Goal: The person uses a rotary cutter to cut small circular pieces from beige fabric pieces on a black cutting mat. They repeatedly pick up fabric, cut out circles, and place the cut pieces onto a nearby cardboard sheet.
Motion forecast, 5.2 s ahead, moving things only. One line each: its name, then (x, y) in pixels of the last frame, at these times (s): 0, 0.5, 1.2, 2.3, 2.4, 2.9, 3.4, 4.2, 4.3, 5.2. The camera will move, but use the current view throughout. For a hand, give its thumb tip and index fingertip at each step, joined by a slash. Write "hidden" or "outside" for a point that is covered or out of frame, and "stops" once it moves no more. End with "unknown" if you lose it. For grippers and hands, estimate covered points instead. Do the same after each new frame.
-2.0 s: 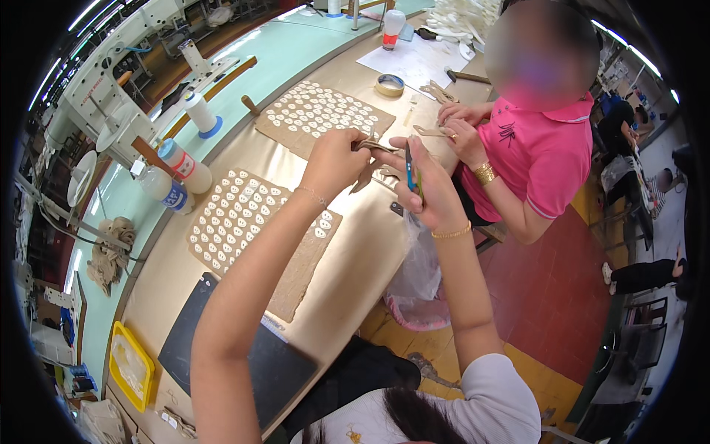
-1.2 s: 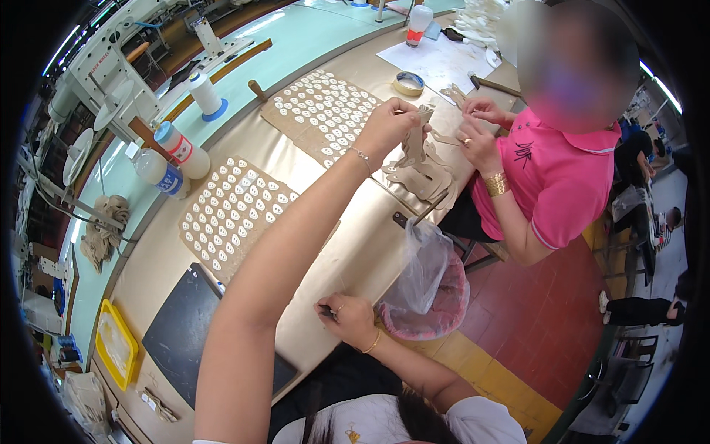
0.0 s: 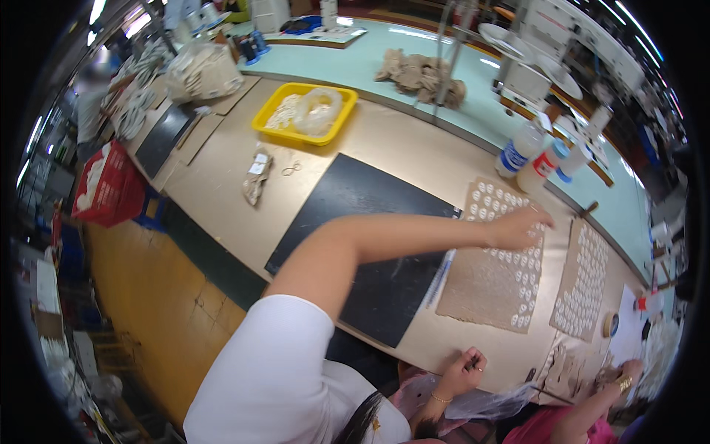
thread snips with blue-green handle: (474, 365) (479, 352) (377, 278) (410, 266) (403, 281) (385, 307) (393, 288) (376, 297) (371, 298) (441, 303)
stack of beige fabric cutouts: (396, 69) (396, 69) (396, 69) (346, 214) (351, 244) (350, 285) (355, 302) (358, 300) (357, 300) (339, 325)
rubber band: hidden hidden hidden hidden hidden (353, 283) (356, 297) (358, 300) (358, 301) (403, 300)
left hand: (535, 239)/(549, 228) (272, 151)/(265, 136) (388, 85)/(384, 84) (333, 198)/(362, 203) (336, 225)/(364, 231) (332, 259)/(369, 269) (351, 309)/(377, 270) (351, 309)/(364, 291) (351, 305)/(360, 294) (317, 338)/(359, 287)
right hand: (473, 348)/(470, 352) (477, 336)/(470, 338) (364, 267)/(369, 269) (385, 252)/(397, 246) (367, 271)/(391, 257) (363, 296)/(367, 292) (382, 274)/(390, 274) (366, 324)/(367, 306) (362, 322)/(365, 304) (436, 285)/(434, 286)

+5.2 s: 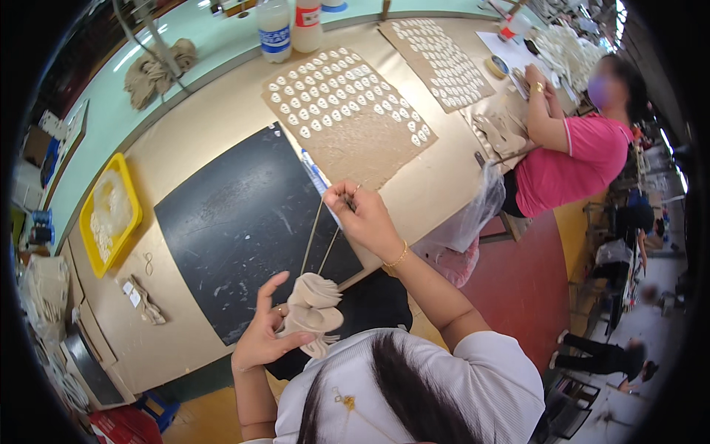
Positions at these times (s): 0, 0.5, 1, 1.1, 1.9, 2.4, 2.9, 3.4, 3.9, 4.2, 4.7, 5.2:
thread snips with blue-green handle: (348, 201) (447, 156) (429, 171) (426, 174) (388, 214) (354, 251) (341, 237) (327, 223) (263, 144) (240, 115) hidden hidden
stack of beige fabric cutouts: (311, 313) (308, 304) (304, 281) (302, 280) (309, 297) (306, 296) (291, 300) (299, 268) (182, 149) (206, 139) stops
rubber band: (321, 236) (423, 171) (444, 157) (448, 154) (448, 154) (448, 154) (448, 154) hidden hidden hidden hidden hidden
left hand: (314, 339)/(284, 270) (305, 318)/(284, 267) (312, 298)/(283, 252) (312, 296)/(280, 250) (326, 312)/(314, 265) (307, 316)/(302, 260) (261, 305)/(298, 270) (275, 261)/(313, 245) (287, 256)/(326, 246) (277, 261)/(307, 247) (256, 250)/(282, 233) (257, 247)/(285, 229)
right hand: (327, 195)/(327, 197) (419, 142)/(417, 145) (450, 143)/(459, 129) (405, 178)/(403, 160) (341, 283)/(325, 292) (346, 266)/(310, 266) (328, 306)/(285, 272) (305, 248)/(304, 223) (173, 126)/(204, 131) (211, 111)/(222, 119) (215, 141)/(214, 125) (216, 134)/(220, 128)

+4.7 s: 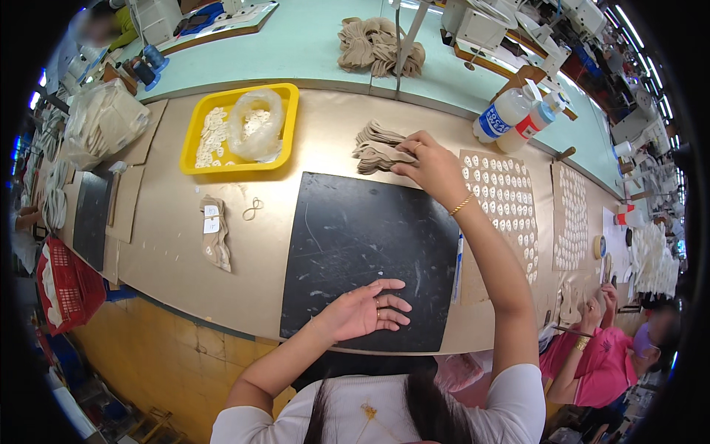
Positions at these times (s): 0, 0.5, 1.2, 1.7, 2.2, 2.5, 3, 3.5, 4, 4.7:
thread snips with blue-green handle: hidden hidden hidden (425, 260) (471, 265) (480, 227) (473, 219) (470, 219) (486, 232) (373, 301)
U-shaped beige fabric cutout: hidden (387, 138) (359, 177) (400, 294) (410, 287) (411, 289) (410, 302) (403, 301) stops
small white eyelet patch: hidden hidden hidden hidden (470, 219) (470, 219) (469, 219) (468, 220) (433, 248) (365, 298)
left hand: (375, 284)/(402, 285) (379, 283)/(406, 282) (379, 286)/(401, 280) (399, 372)/(408, 346) (401, 338)/(407, 296) (407, 329)/(414, 286) (409, 348)/(420, 307) (455, 341)/(473, 313) (460, 331)/(477, 311) (352, 311)/(349, 300)
right hand: (397, 162)/(402, 147) (398, 156)/(402, 152) (376, 166)/(369, 155) (408, 269)/(411, 265) (458, 262)/(471, 256) (481, 234)/(485, 229) (483, 219)/(482, 223) (479, 219)/(480, 220) (483, 240)/(481, 234) (373, 307)/(381, 307)

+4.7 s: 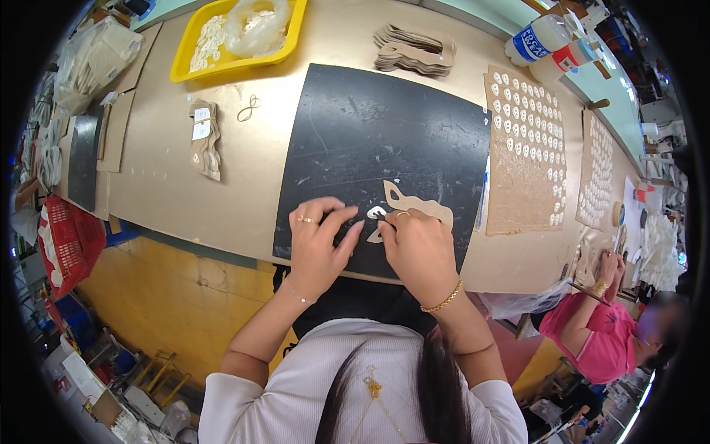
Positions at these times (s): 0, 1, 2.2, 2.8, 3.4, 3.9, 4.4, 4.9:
thread snips with blue-green handle: (384, 218) (408, 237) (403, 213) (402, 213) (404, 208) stops
U-shaped beige fabric cutout: (419, 209) (413, 216) (396, 207) (395, 207) (391, 207) (391, 207) (399, 203) (397, 201)
left hand: (358, 228)/(356, 214) (358, 229)/(357, 211) (358, 239)/(362, 223) (358, 243)/(366, 222) (354, 244)/(372, 220) (354, 245)/(372, 222) (365, 247)/(376, 222) (365, 250)/(376, 225)
right hand: (383, 224)/(392, 226) (394, 240)/(403, 226) (383, 214)/(396, 207) (383, 214)/(396, 205) (388, 215)/(396, 207) (388, 216)/(399, 210) (391, 213)/(405, 204) (389, 211)/(403, 200)

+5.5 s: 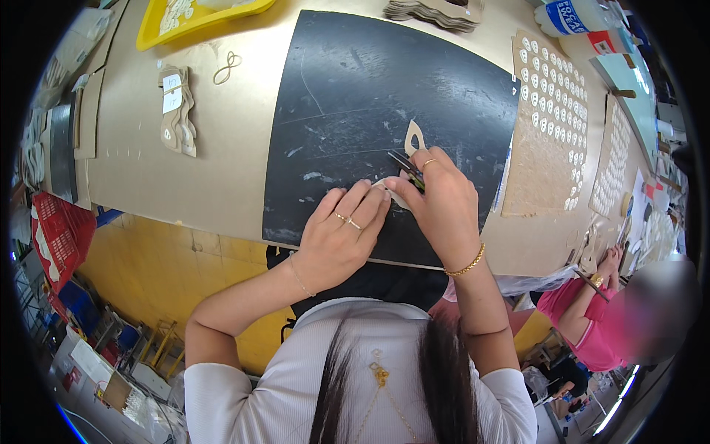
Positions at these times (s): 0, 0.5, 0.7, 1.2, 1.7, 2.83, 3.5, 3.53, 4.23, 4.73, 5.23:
thread snips with blue-green handle: (408, 171) (488, 193) (471, 200) (465, 220) (465, 219) (565, 204) (565, 207) (565, 207) (417, 192) (481, 62) (428, 8)
U-shaped beige fabric cutout: (406, 178) (428, 186) (423, 190) (423, 193) (427, 198) (526, 249) stops
small white eyelet patch: (384, 187) (382, 186) (384, 185) (383, 183) (378, 208) (502, 252) (502, 252) (502, 252) (502, 252) hidden hidden
small white eyelet patch: (569, 204) (569, 204) (569, 204) (569, 204) (569, 204) (569, 205) (565, 201) (566, 200) (414, 174) stops
left hand: (370, 223)/(384, 196) (367, 221)/(389, 191) (361, 218)/(382, 189) (366, 218)/(386, 189) (358, 207)/(361, 172) (479, 235)/(499, 219) (476, 235)/(498, 222) (478, 236)/(499, 223) (397, 177)/(398, 154) (400, 171)/(402, 147) (402, 189)/(407, 163)
right hand: (395, 180)/(411, 170) (460, 188)/(476, 181) (443, 200)/(464, 193) (439, 219)/(457, 217) (443, 218)/(453, 212) (573, 209)/(572, 209) (559, 211)/(563, 209) (559, 212)/(562, 210) (409, 198)/(423, 189) (463, 60)/(473, 57) (422, 11)/(424, 1)

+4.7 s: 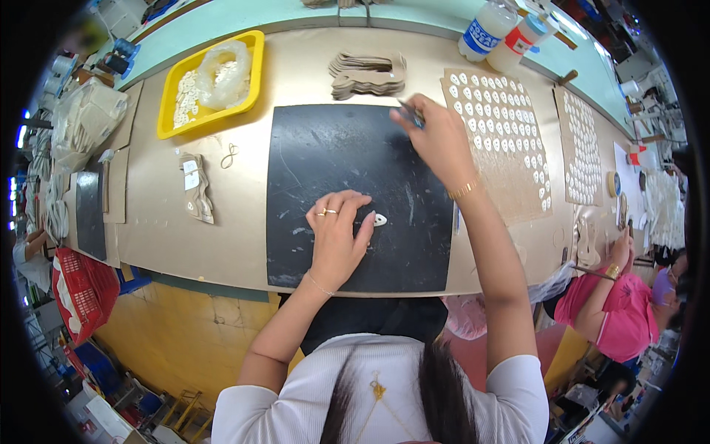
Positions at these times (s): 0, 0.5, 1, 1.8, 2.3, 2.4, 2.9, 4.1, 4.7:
thread snips with blue-green handle: (412, 113) (370, 80) (391, 72) (471, 193) (445, 223) (444, 223) (387, 223) stops
small white eyelet patch: (378, 220) (380, 222) (380, 222) (384, 224) (369, 238) stops
U-shaped beige fabric cutout: hidden hidden (366, 66) (437, 185) (430, 208) (429, 207) (410, 211) stops
left hand: (370, 219)/(366, 199) (376, 234)/(373, 211) (375, 241)/(379, 221) (380, 233)/(376, 225) (361, 245)/(367, 227) (362, 243)/(367, 218) (348, 271)/(355, 255) (352, 274)/(368, 252) (359, 274)/(369, 250)
right hand: (396, 117)/(405, 112) (365, 85)/(366, 75) (386, 75)/(384, 64) (448, 192)/(451, 186) (425, 223)/(428, 216) (421, 224)/(424, 216) (376, 234)/(382, 224) (377, 234)/(382, 223) (382, 235)/(386, 223)

